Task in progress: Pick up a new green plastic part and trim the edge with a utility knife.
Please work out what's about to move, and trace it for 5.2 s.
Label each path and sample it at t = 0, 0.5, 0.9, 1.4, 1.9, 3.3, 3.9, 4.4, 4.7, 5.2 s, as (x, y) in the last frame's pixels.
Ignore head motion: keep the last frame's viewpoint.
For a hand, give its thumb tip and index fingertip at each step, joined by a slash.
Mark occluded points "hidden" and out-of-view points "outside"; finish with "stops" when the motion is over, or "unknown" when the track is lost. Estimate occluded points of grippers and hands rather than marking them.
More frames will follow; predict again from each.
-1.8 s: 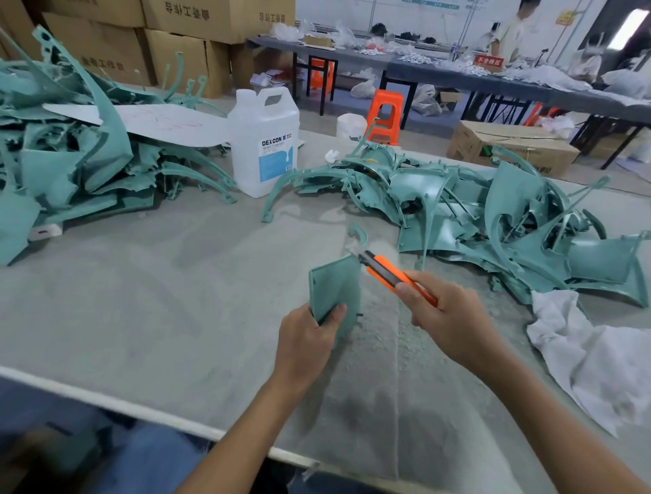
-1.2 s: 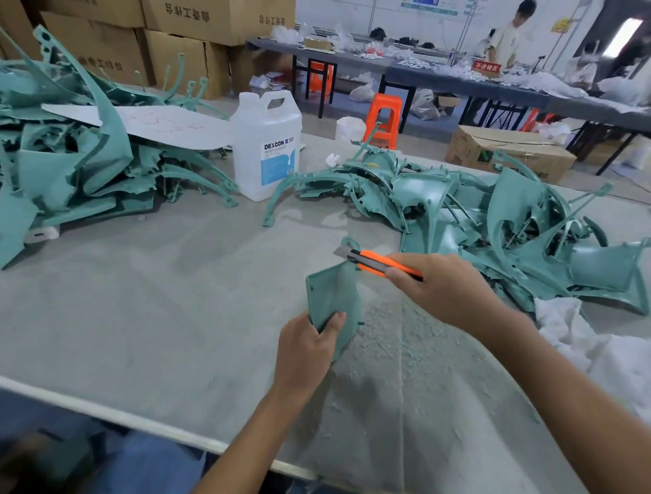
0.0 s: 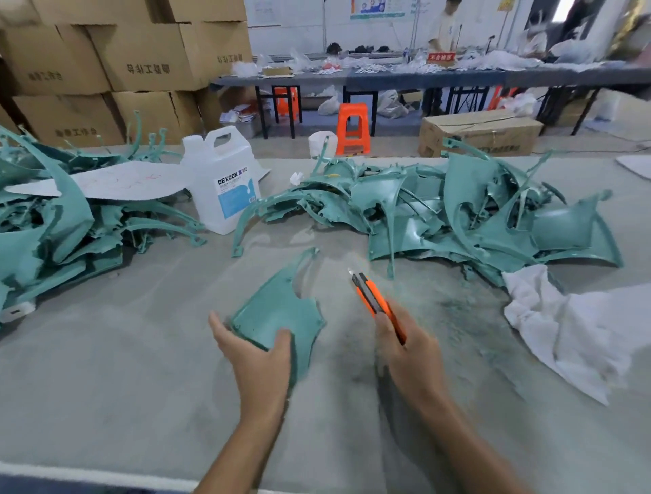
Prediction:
green plastic part: (279, 314) (294, 307) (299, 338) (326, 344) (325, 345) (328, 339) (250, 363) (230, 307) (217, 329) (213, 348)
orange utility knife: (376, 304) (389, 304) (404, 305) (381, 315) (368, 342) (382, 300) (421, 296) (395, 322) (394, 321) (391, 325)
left hand: (284, 332)/(216, 308) (318, 351)/(288, 303) (266, 335)/(275, 313) (347, 343)/(301, 309) (345, 346)/(302, 325) (353, 350)/(304, 329) (360, 303)/(347, 287) (347, 318)/(339, 320) (342, 318)/(334, 321) (320, 326)/(333, 317)
right hand: (380, 314)/(380, 294) (399, 323)/(395, 298) (410, 318)/(408, 302) (377, 334)/(386, 302) (372, 359)/(374, 344) (391, 315)/(387, 300) (423, 321)/(429, 311) (399, 335)/(401, 319) (401, 333)/(400, 315) (399, 335)/(394, 317)

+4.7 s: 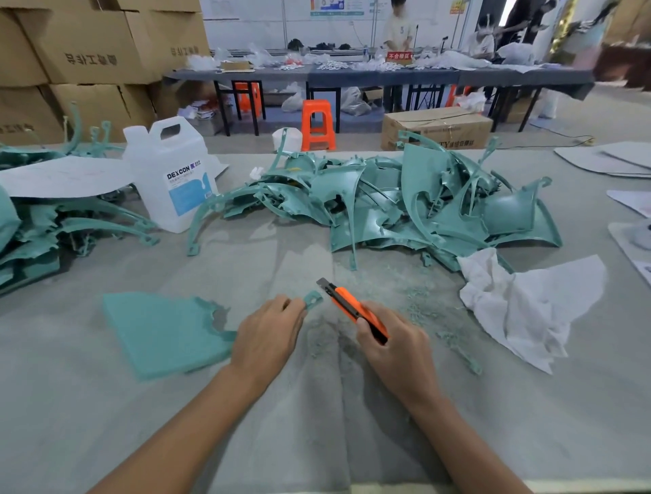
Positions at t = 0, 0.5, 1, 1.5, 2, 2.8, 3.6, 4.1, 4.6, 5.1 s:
green plastic part: (168, 332) (164, 352) (171, 329) (175, 327) (223, 314) (309, 301) (305, 307) (304, 307) (306, 306) (301, 310)
orange utility knife: (355, 310) (352, 314) (353, 315) (360, 313) (381, 299) (362, 306) (345, 356) (352, 357) (347, 362) (365, 344)
left hand: (303, 311)/(296, 314) (282, 320)/(295, 311) (289, 324)/(296, 319) (293, 326)/(297, 320) (322, 311)/(334, 305) (286, 314)/(279, 290) (273, 314)/(278, 291) (278, 310)/(278, 290) (279, 311)/(278, 291) (280, 319)/(265, 323)
right hand: (362, 320)/(361, 303) (360, 323)/(355, 305) (360, 322)/(355, 305) (365, 320)/(364, 303) (386, 307)/(387, 294) (364, 323)/(366, 302) (357, 377)/(347, 353) (357, 380)/(353, 354) (351, 375)/(350, 352) (369, 365)/(371, 344)

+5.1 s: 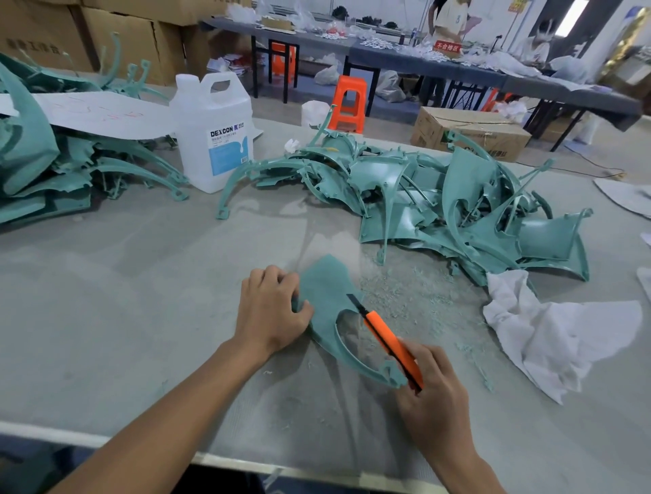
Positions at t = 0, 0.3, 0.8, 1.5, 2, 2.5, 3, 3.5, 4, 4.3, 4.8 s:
green plastic part: (327, 296) (334, 296) (333, 299) (336, 297) (334, 291) (334, 292) (333, 292) (335, 293) (334, 293) (334, 256) (334, 281)
orange utility knife: (390, 343) (379, 342) (381, 342) (409, 333) (399, 348) (391, 351) (395, 348) (403, 343) (415, 339) stops
left hand: (305, 301)/(290, 302) (317, 283)/(318, 262) (316, 283)/(318, 261) (331, 286)/(321, 283) (331, 321)/(324, 273) (332, 323)/(322, 279) (332, 324)/(322, 280) (334, 323)/(324, 280) (340, 327)/(311, 288) (355, 307)/(308, 219) (319, 301)/(326, 294)
right hand: (391, 364)/(395, 344) (386, 375)/(385, 351) (385, 374)/(387, 349) (407, 352)/(410, 342) (394, 366)/(402, 353) (393, 372)/(396, 357) (397, 363)/(400, 352) (401, 362)/(404, 350) (410, 353)/(415, 345) stops

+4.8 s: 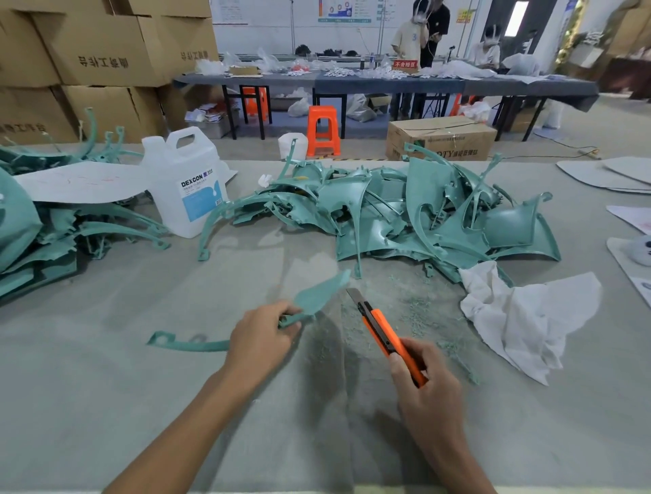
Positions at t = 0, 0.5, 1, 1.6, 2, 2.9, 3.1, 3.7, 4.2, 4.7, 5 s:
green plastic part: (310, 301) (322, 302) (316, 307) (312, 309) (308, 324) (327, 315) (329, 315) (300, 333) (301, 322) (280, 321) (288, 325)
orange utility knife: (390, 340) (370, 351) (375, 343) (367, 348) (402, 327) (397, 325) (393, 329) (393, 330) (388, 331) (385, 339) (370, 350)
left hand: (299, 323)/(304, 315) (305, 323)/(312, 320) (303, 318)/(291, 331) (304, 318)/(289, 331) (285, 352)/(291, 331) (308, 338)/(322, 324) (316, 337)/(326, 324) (292, 311)/(289, 303) (255, 350)/(282, 330) (261, 324)/(247, 329) (267, 325)/(250, 329)
right hand: (391, 358)/(393, 349) (375, 373)/(375, 354) (378, 366)/(380, 347) (374, 377)/(374, 359) (401, 352)/(400, 346) (397, 347)/(394, 345) (392, 354)/(389, 346) (395, 351)/(390, 346) (390, 354)/(390, 348) (382, 354)/(381, 344) (368, 355)/(363, 347)

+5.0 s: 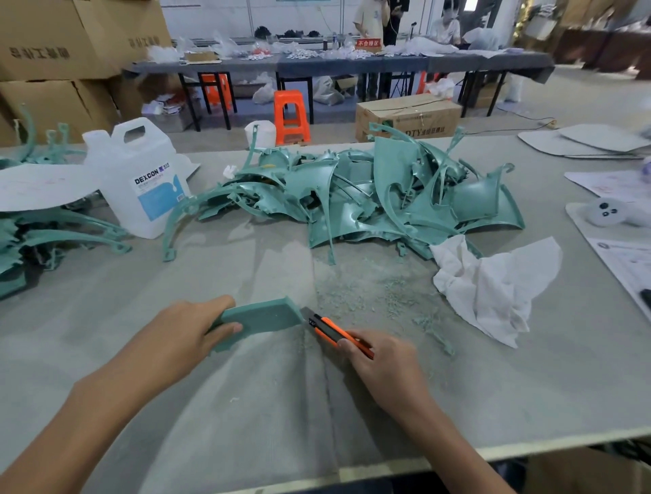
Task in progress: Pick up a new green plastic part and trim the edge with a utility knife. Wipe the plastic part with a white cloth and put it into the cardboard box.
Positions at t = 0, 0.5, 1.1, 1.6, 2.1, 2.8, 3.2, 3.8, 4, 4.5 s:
green plastic part: (259, 319) (262, 319) (257, 319) (228, 278) (276, 286) (287, 278) (283, 393) (322, 199) (260, 293) (255, 344)
orange utility knife: (339, 336) (319, 326) (343, 328) (394, 359) stops
white cloth: (492, 284) (492, 284) (492, 284) (464, 279) (302, 206) (401, 220) (315, 236) (392, 237) (300, 354) (306, 375)
left hand: (237, 321)/(220, 327) (242, 321)/(222, 325) (238, 318)/(217, 327) (172, 266)/(214, 285) (307, 321)/(321, 283) (274, 315)/(294, 289) (275, 268)/(313, 277) (227, 256)/(242, 302) (233, 253)/(323, 283) (289, 354)/(338, 311)
right hand: (344, 340)/(339, 332) (339, 331)/(333, 317) (361, 328)/(354, 325) (464, 290)/(486, 271) (278, 258)/(275, 227) (435, 172)/(446, 162) (309, 244)/(313, 198) (394, 217)/(429, 201) (304, 378)/(287, 345) (307, 300)/(307, 272)

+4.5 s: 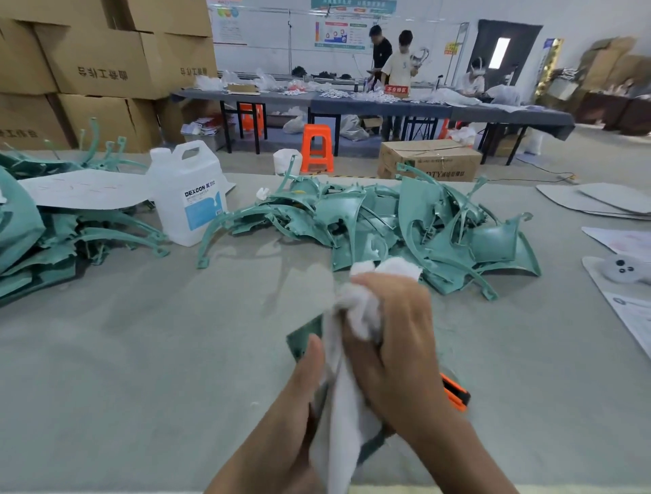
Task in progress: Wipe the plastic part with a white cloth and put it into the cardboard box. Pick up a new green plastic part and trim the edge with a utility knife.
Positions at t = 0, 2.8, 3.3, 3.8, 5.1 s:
green plastic part: (305, 341) outside hidden hidden hidden
orange utility knife: (453, 392) hidden hidden (427, 365) (422, 361)
white cloth: (348, 372) hidden hidden (518, 315) (518, 315)
green plastic part: (339, 208) (339, 208) (339, 208) (339, 208) (299, 347)
left hand: (341, 349)/(372, 324) outside outside (301, 282)/(302, 295) (249, 322)/(233, 357)

